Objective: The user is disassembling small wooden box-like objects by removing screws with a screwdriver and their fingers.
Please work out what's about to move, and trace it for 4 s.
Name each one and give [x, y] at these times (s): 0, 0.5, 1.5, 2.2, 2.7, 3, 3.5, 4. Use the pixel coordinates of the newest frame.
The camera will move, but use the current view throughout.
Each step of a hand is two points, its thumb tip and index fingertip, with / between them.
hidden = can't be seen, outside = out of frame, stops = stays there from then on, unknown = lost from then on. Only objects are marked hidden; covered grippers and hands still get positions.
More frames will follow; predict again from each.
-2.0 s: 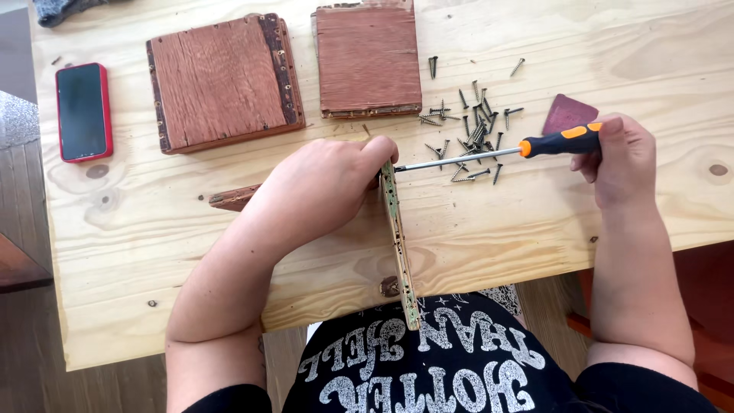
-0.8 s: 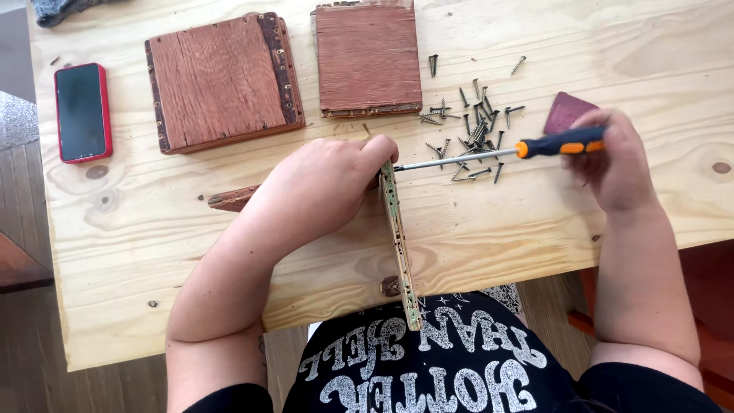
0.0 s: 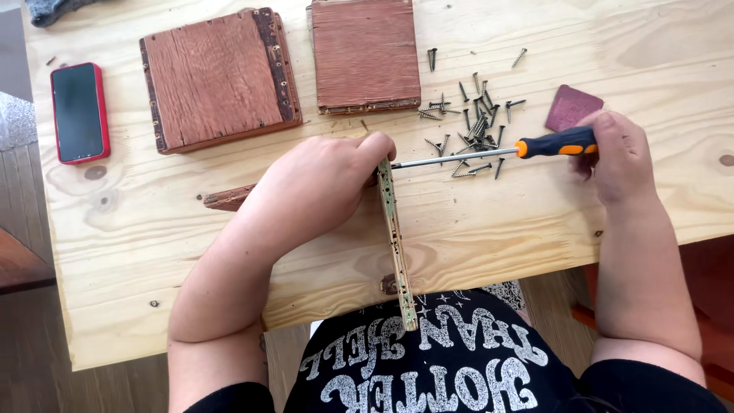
black and orange screwdriver: [523, 148] [525, 142] [636, 76] [591, 73] [589, 85] [587, 92] stops
thin metal screw: [518, 57] [518, 57] [518, 57] [518, 57] [500, 78] [487, 92] [413, 161] [404, 169]
left hand: [352, 170]/[371, 162] [359, 174]/[385, 146] [360, 179]/[396, 133] [361, 181]/[394, 139] [360, 178]/[400, 140] [355, 174]/[391, 149] [366, 179]/[400, 140] [362, 168]/[404, 134]
right hand: [606, 114]/[586, 132] [616, 122]/[592, 114] [729, 102]/[696, 109] [577, 82]/[595, 59] [529, 65]/[523, 61] [501, 104]/[492, 95] [424, 166]/[417, 161] [414, 169]/[407, 172]

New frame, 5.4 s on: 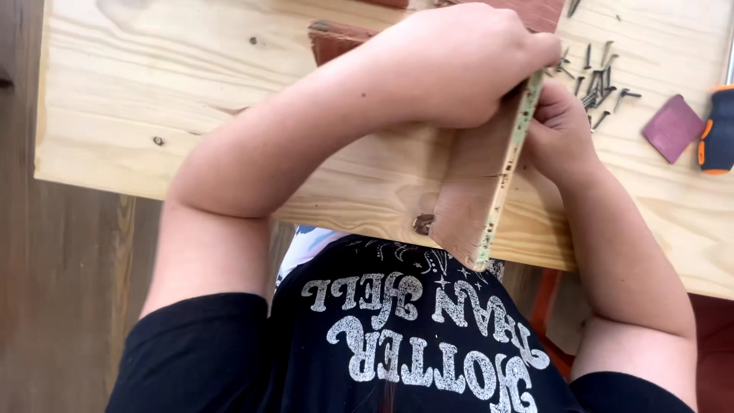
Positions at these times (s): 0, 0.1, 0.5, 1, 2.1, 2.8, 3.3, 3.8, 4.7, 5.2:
black and orange screwdriver: [724, 96] [724, 96] [724, 96] [724, 96] outside [641, 138] [637, 134] [639, 133] [625, 131] outside
left hand: [489, 82]/[514, 76] [493, 80]/[517, 79] [509, 68]/[527, 74] [519, 61]/[532, 75] [487, 71]/[515, 67] [487, 77]/[532, 56] [491, 73]/[534, 55] [493, 72]/[535, 54] [491, 72]/[539, 56] [488, 76]/[531, 55]
right hand: [503, 109]/[503, 103] [504, 108]/[504, 104] [496, 105]/[497, 98] [485, 114]/[487, 101] outside outside outside/[731, 133] outside/[730, 132] outside/[725, 130] outside

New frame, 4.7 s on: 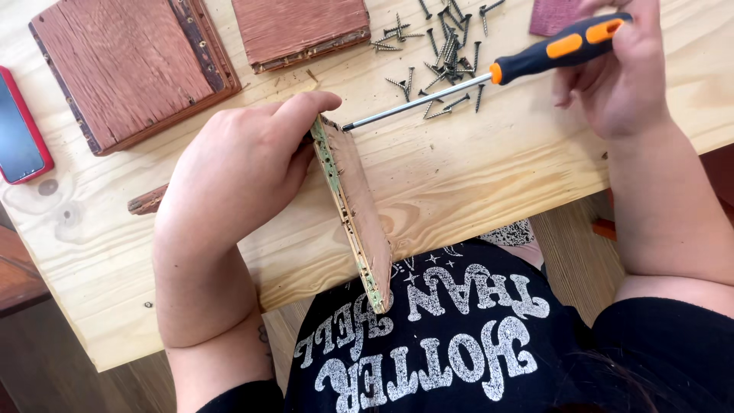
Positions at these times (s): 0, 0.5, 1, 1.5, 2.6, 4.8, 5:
black and orange screwdriver: [498, 73] outside outside outside hidden outside [575, 57]
dark metal screw: [494, 5] [494, 5] [494, 5] [466, 2] [352, 131] [346, 138] [346, 138]
left hand: [294, 143]/[326, 103] [297, 144]/[322, 103] [298, 149]/[321, 105] [297, 147]/[325, 103] [292, 151]/[327, 109] [307, 172]/[336, 130] [306, 174]/[338, 133]
right hand: [627, 28]/[599, 11] outside [538, 14]/outside [475, 17]/[474, 11] [351, 140]/[367, 125] outside [688, 20]/[670, 28]

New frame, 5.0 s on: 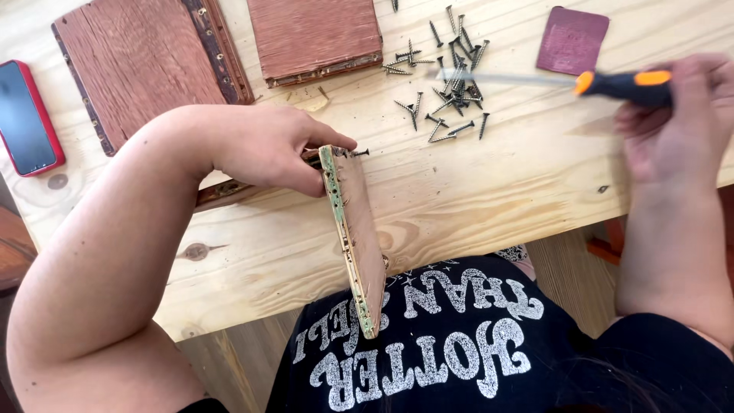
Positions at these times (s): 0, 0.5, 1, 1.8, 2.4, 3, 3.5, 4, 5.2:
black and orange screwdriver: [586, 83] [521, 128] [513, 132] [498, 117] [498, 112] [500, 115] [668, 23] hidden [687, 56]
dark metal screw: hidden hidden hidden hidden hidden hidden hidden [474, 61] [358, 146]
right hand: [698, 59]/[680, 65] [600, 92]/[611, 102] [596, 98]/[601, 105] [602, 83]/[592, 66] [598, 77]/[586, 66] [578, 99]/[586, 64] [663, 41]/[694, 6] [501, 46]/[485, 47] [368, 145]/[372, 151]

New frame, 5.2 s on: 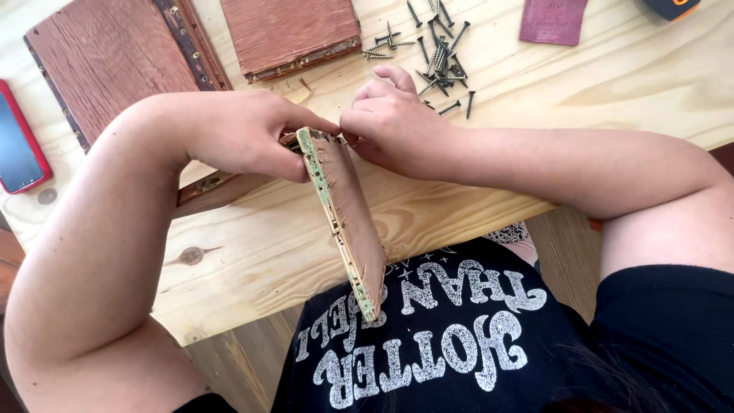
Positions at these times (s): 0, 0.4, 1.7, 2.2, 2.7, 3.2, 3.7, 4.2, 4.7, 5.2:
reddish-brown plywood panel: [290, 31] [290, 31] [290, 31] [290, 31] [290, 31] [290, 31] [290, 31] outside outside [82, 362]
left hand: [303, 171]/[340, 140] [305, 171]/[337, 135] [325, 105]/[344, 135] [248, 130]/[250, 104] [75, 392]/[71, 396] [316, 291]/[307, 285] [92, 268]/[49, 231] [292, 87]/outside outside outside/[51, 361]
right hand: [353, 132]/[358, 138] [354, 140]/[355, 133] [482, 5]/[542, 20] outside outside [687, 147]/[725, 159] [588, 166]/[615, 169] [530, 190]/[549, 193] [464, 196]/[482, 197] [471, 279]/[464, 264]

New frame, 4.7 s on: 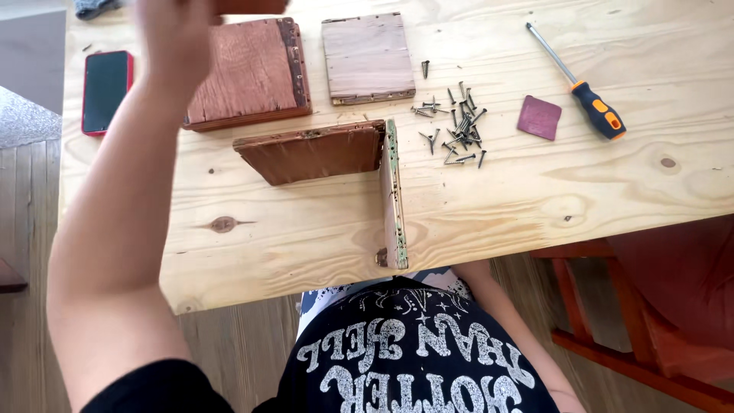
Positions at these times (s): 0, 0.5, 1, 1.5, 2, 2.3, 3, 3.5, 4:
reddish-brown plywood panel: [243, 6] [137, 273] [307, 261] [314, 273] [313, 308] [331, 307] [317, 291] [320, 291] [327, 293]
left hand: outside [98, 324]/[105, 267] [241, 293]/[250, 276] [272, 287]/[261, 269] [294, 318]/[273, 273] [353, 310]/[328, 275] [399, 294]/[367, 280] [399, 292]/[373, 276] [404, 289]/[408, 251]
right hand: [458, 262]/[472, 268] [470, 310]/[462, 302] [393, 300]/[418, 199] [401, 301]/[419, 207] [401, 294]/[415, 207] [400, 291]/[415, 208] [413, 274]/[403, 210] [402, 290]/[400, 209] [401, 289]/[400, 211]

